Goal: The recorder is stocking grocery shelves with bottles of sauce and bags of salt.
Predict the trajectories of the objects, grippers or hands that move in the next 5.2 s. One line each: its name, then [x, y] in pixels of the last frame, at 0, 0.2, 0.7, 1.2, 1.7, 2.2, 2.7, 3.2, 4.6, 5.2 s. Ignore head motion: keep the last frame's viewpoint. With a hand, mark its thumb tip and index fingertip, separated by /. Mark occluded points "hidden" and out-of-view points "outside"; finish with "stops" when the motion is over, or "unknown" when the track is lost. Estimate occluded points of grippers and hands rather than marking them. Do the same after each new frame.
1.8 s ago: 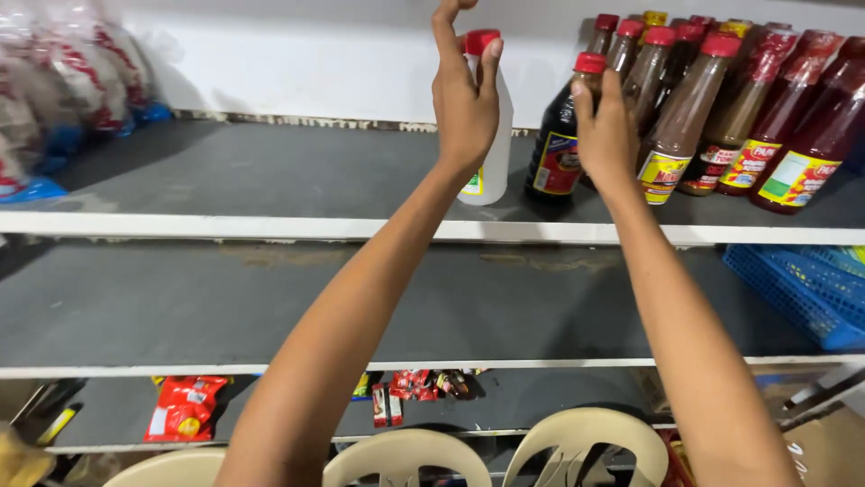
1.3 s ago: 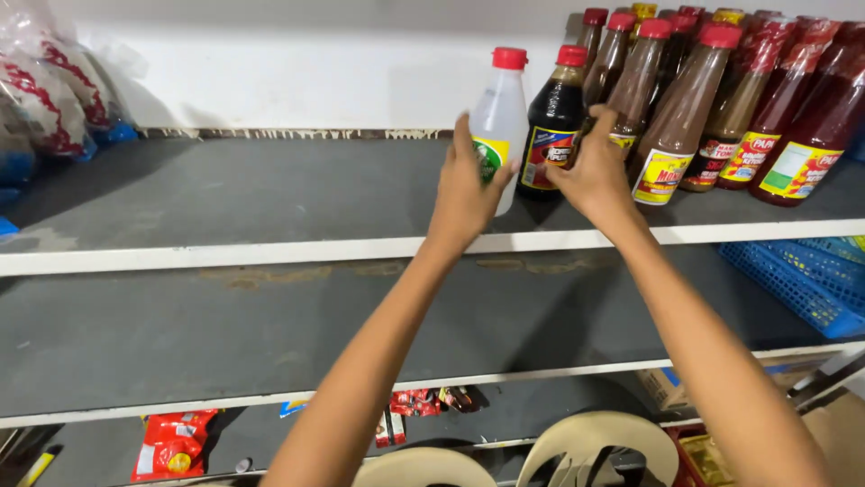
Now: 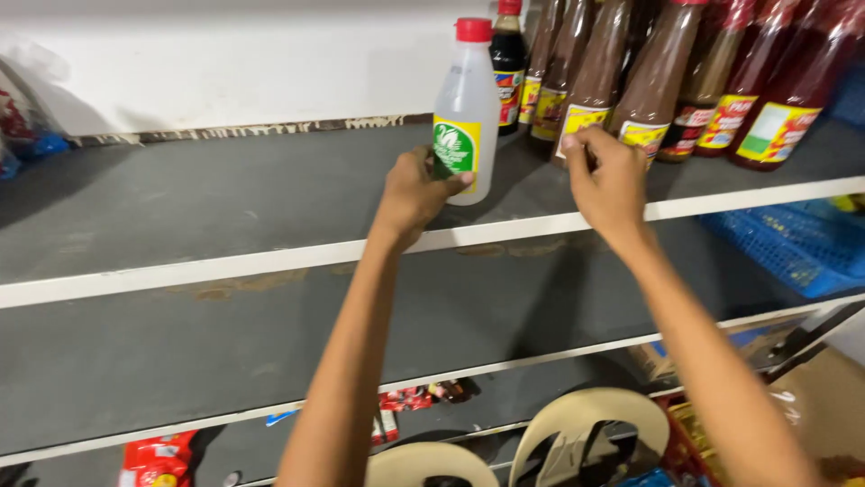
clear vinegar bottle with green label: [466, 115] [492, 109] [522, 79] [513, 76] [732, 22] stops
left hand: [473, 176]/[447, 158] [480, 170]/[454, 157] [526, 141]/[484, 121] [522, 134]/[483, 114] [462, 175]/[428, 144] [346, 437]/[323, 401] outside outside outside outside
right hand: [564, 135]/[571, 143] [586, 135]/[586, 142] [586, 126]/[582, 139] [585, 127]/[582, 140] [582, 121]/[583, 133] [515, 306]/[506, 304] outside outside outside outside

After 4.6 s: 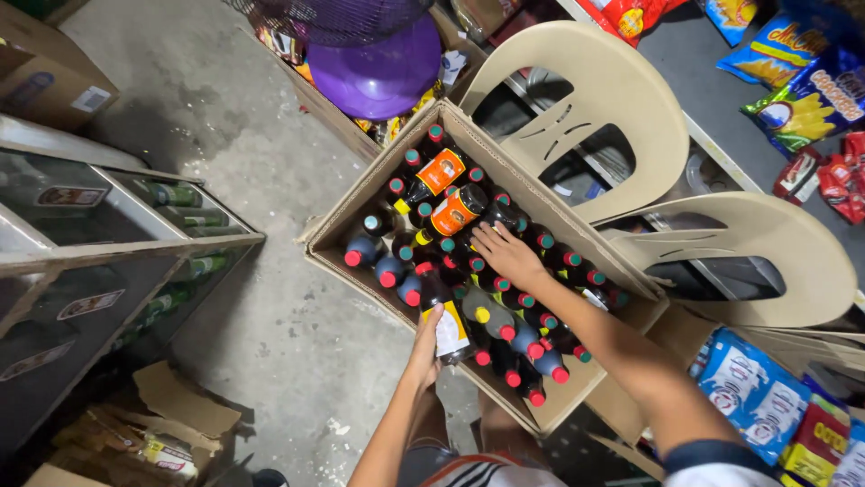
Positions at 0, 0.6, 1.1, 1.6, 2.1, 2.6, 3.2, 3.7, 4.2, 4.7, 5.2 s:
red-capped Silver Swan bottle: [442, 317] [443, 310] [464, 301] [819, 333] hidden hidden hidden hidden hidden hidden hidden
red-capped Silver Swan bottle: [497, 223] [507, 230] [539, 299] outside hidden hidden hidden hidden hidden hidden hidden
left hand: [440, 306]/[445, 303] [448, 315]/[447, 296] [472, 307]/[469, 289] [847, 378]/[843, 340] unknown
right hand: [493, 256]/[474, 236] [478, 239]/[476, 228] [541, 315]/[545, 288] outside outside unknown

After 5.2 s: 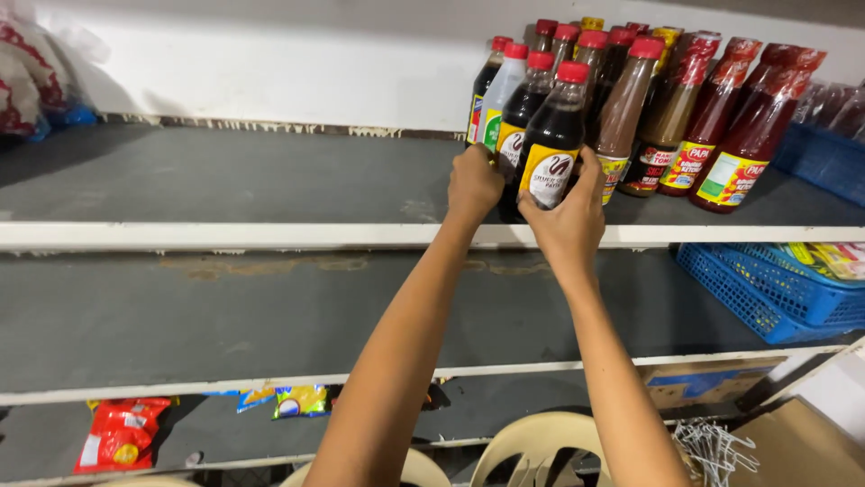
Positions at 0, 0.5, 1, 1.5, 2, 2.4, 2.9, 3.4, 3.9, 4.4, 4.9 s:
red-capped Silver Swan bottle: outside outside outside outside outside outside outside outside outside outside [213, 386]
left hand: [507, 168]/[491, 160] [446, 288]/[459, 233] outside outside outside outside outside outside outside outside outside/[173, 407]
right hand: [523, 194]/[583, 145] [509, 282]/[541, 237] outside outside outside outside outside outside outside outside outside/[393, 486]

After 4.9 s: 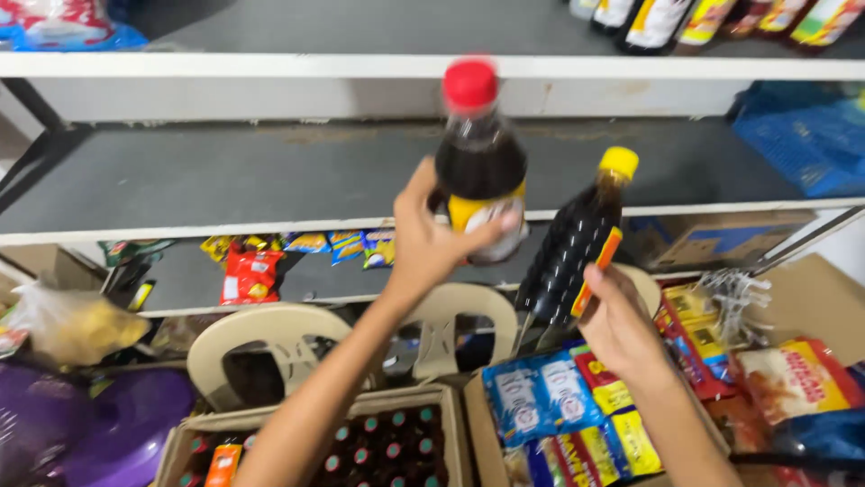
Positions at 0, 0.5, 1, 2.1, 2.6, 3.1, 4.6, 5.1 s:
red-capped Silver Swan bottle: [481, 168] outside outside outside outside outside outside outside
yellow-capped bottle with orange label: [573, 250] [654, 135] outside outside outside outside stops
left hand: [510, 218]/[475, 170] [587, 6]/outside [562, 18]/outside [551, 25]/outside [549, 25]/outside [545, 29]/outside [548, 28]/[524, 3] [548, 25]/[524, 1]
right hand: [593, 273]/[571, 256] [652, 166]/[644, 150] [595, 26]/outside [552, 37]/[547, 24] [522, 21]/[524, 12] [556, 36]/[558, 28] [566, 63]/[561, 77] [566, 64]/[561, 77]

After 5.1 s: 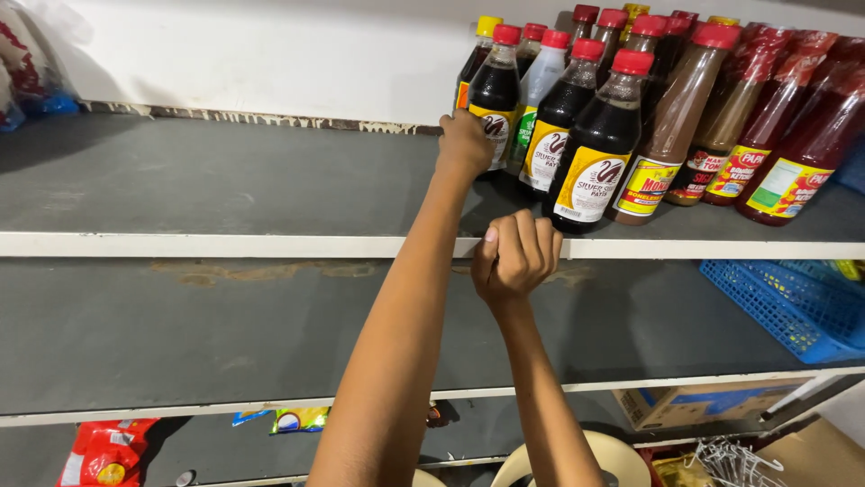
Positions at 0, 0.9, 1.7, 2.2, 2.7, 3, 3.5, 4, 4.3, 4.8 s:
red-capped Silver Swan bottle: [493, 101] [508, 86] stops
yellow-capped bottle with orange label: hidden outside outside outside outside outside outside outside outside [535, 319]
left hand: [493, 145]/[463, 117] [333, 480]/[340, 445] outside outside outside outside outside outside unknown
right hand: [494, 225]/[494, 234] [476, 254]/[480, 226] outside outside outside outside outside outside outside [466, 437]/[533, 363]

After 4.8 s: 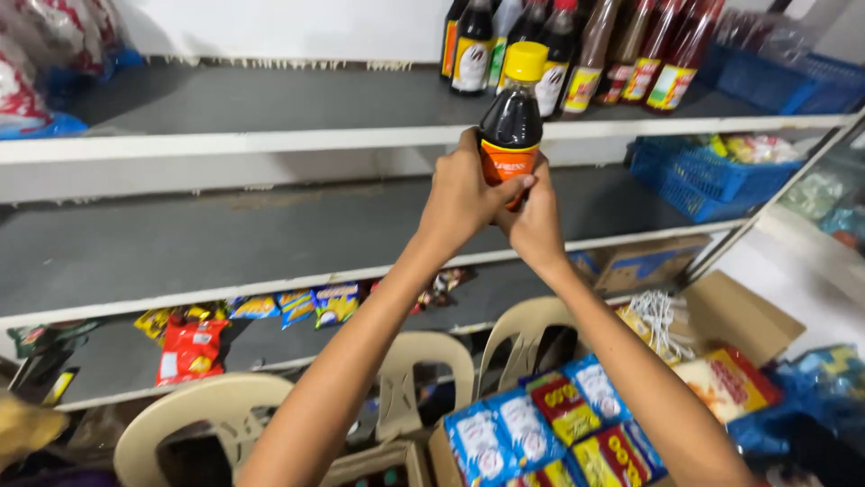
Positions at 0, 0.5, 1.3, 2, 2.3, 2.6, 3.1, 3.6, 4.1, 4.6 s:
red-capped Silver Swan bottle: [553, 65] [553, 65] [553, 65] [553, 65] [553, 65] [553, 65] [553, 65] [554, 54] [537, 53] [525, 51]
yellow-capped bottle with orange label: [511, 133] [499, 41] [496, 59] [491, 54] [490, 52] [488, 50] [490, 50] stops
left hand: [528, 178]/[485, 143] [515, 79]/[485, 44] [503, 107]/[476, 90] [500, 104]/[471, 84] [496, 102]/[467, 82] [496, 100]/[465, 78] [494, 83]/[460, 62] [569, 100]/[524, 77] [546, 99]/[518, 80] [539, 96]/[499, 65]
right hand: [484, 193]/[513, 147] [488, 97]/[514, 58] [497, 123]/[514, 113] [493, 124]/[502, 115] [493, 124]/[502, 114] [492, 125]/[499, 118] [492, 123]/[496, 120] [491, 129]/[489, 132] [485, 131]/[486, 130] [483, 130]/[495, 118]

